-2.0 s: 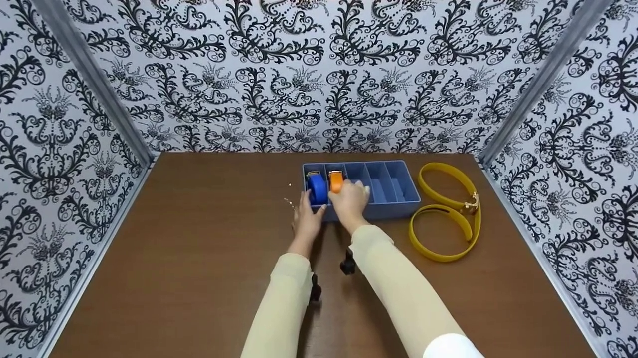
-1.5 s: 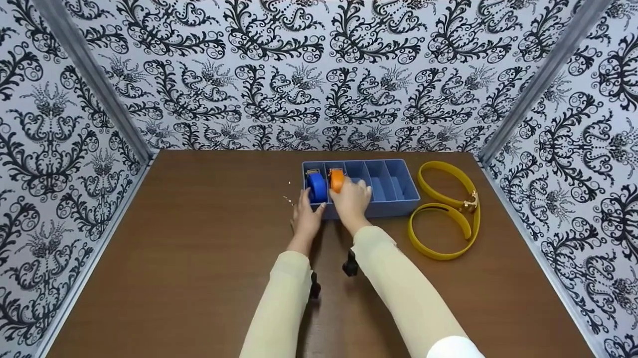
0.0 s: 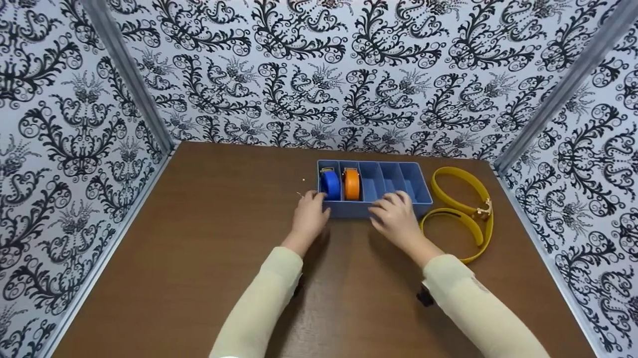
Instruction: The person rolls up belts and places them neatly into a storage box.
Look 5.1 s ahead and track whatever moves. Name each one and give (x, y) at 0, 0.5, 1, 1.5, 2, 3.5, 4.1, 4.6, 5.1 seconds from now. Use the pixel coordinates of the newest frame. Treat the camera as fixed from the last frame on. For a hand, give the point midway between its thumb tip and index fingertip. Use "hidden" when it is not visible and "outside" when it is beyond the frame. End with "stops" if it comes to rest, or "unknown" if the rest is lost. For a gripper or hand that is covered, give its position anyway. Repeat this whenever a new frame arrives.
yellow belt: (472, 212) (472, 212) (473, 213) (473, 215) (466, 217) (427, 249) (424, 255) (423, 260) (423, 260)
left hand: (331, 205) (343, 227) (351, 239) (355, 252) (358, 264) (336, 271) (321, 265) (291, 247) (282, 234)
right hand: (372, 216) (398, 236) (425, 244) (430, 255) (413, 265) (371, 275) (374, 278) stops

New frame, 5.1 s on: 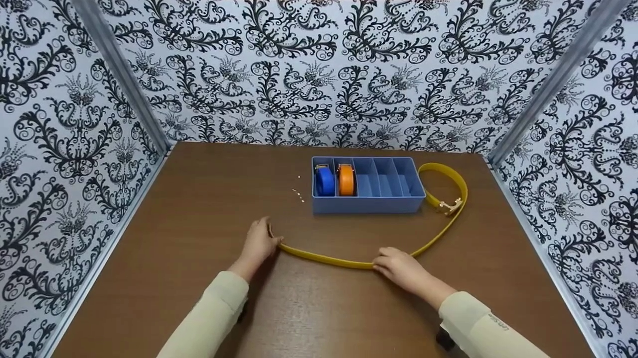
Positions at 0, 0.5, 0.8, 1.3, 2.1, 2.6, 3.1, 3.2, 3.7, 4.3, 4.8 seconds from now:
yellow belt: (416, 253) (415, 252) (414, 253) (416, 253) (417, 252) (422, 242) (423, 234) (423, 234) (422, 231) (421, 222) (416, 226)
left hand: (278, 230) (285, 238) (288, 245) (294, 243) (294, 246) (301, 253) (312, 261) (313, 262) (324, 266) (331, 266) (331, 259)
right hand: (374, 270) (374, 268) (374, 268) (374, 268) (374, 266) (380, 248) (382, 237) (382, 235) (382, 229) (381, 225) (353, 249)

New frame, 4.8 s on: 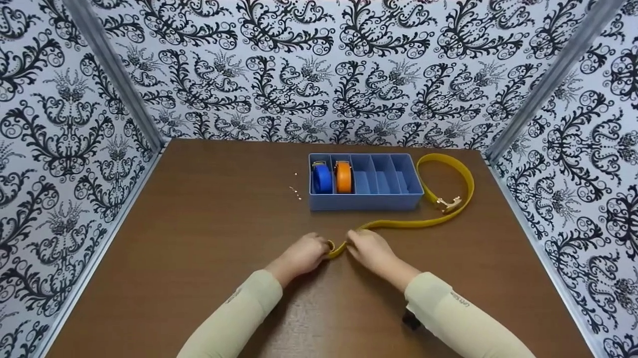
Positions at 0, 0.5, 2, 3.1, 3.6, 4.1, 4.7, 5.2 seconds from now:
yellow belt: (414, 224) (405, 208) (406, 212) (406, 213) (405, 220) (407, 229) stops
left hand: (328, 258) (331, 258) (323, 243) stops
right hand: (350, 247) (335, 257) (327, 253) (325, 253) (333, 248) (329, 252) (327, 255) (332, 253)

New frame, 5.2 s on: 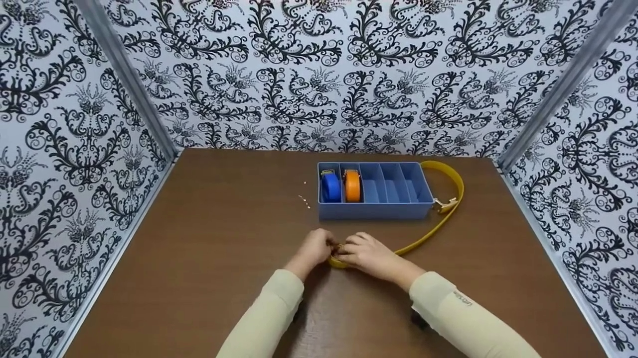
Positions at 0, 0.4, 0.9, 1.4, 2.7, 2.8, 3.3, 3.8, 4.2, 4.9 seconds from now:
yellow belt: (419, 242) (419, 228) (419, 230) (420, 235) (418, 234) (419, 233) (418, 234) (414, 220) (415, 227) (416, 234)

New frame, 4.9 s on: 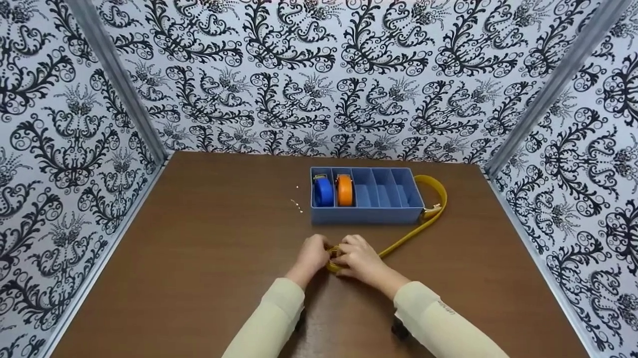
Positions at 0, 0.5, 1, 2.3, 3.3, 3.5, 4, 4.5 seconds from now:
yellow belt: (407, 238) (405, 229) (404, 232) (406, 239) (404, 233) (404, 236) (409, 253) (412, 250)

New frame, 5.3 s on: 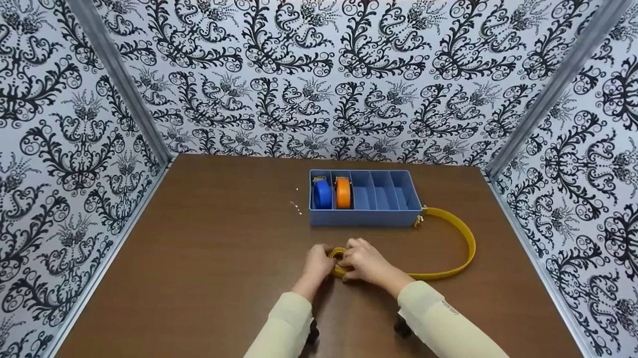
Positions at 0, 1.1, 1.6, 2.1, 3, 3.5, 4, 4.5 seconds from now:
yellow belt: (421, 276) (420, 279) (427, 281) (407, 263) (430, 279) (415, 263) (410, 265) (410, 270)
right hand: (342, 276) (344, 281) (349, 278) (349, 269) (345, 275) (352, 268) (351, 272) (349, 274)

